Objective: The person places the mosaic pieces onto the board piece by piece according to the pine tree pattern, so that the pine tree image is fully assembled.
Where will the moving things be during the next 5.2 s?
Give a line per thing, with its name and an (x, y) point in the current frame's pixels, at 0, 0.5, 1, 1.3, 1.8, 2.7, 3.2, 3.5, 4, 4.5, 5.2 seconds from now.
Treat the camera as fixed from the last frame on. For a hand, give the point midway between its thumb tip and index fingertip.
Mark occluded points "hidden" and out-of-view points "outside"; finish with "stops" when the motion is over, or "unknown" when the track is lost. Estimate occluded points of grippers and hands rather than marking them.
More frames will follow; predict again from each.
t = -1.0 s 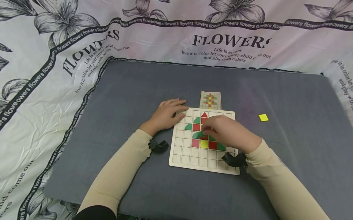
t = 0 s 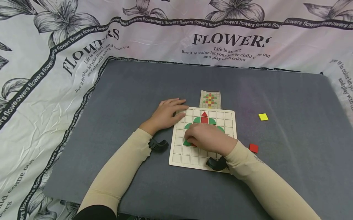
red square tile: (254, 148) (254, 148) (254, 148) (254, 148) (254, 148) (244, 147) (212, 150) (203, 152) stops
right hand: (190, 141) (194, 139) (213, 133) (227, 136) (249, 143) (246, 148) (216, 150) (207, 150) (206, 151) (208, 150) (237, 123)

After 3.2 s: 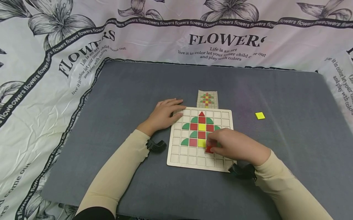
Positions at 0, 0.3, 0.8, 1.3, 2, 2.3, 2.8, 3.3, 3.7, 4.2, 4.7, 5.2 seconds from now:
red square tile: (210, 149) (201, 151) stops
yellow square tile: (260, 116) (260, 116) (260, 116) (260, 116) (260, 116) (260, 116) (259, 116) (252, 124) (233, 131) (210, 146) (200, 160) (201, 162)
right hand: (214, 150) (204, 150) (204, 150) (206, 149) (234, 122) (252, 115) (260, 116) (254, 121) (237, 130) (214, 146) (204, 159) (205, 160)

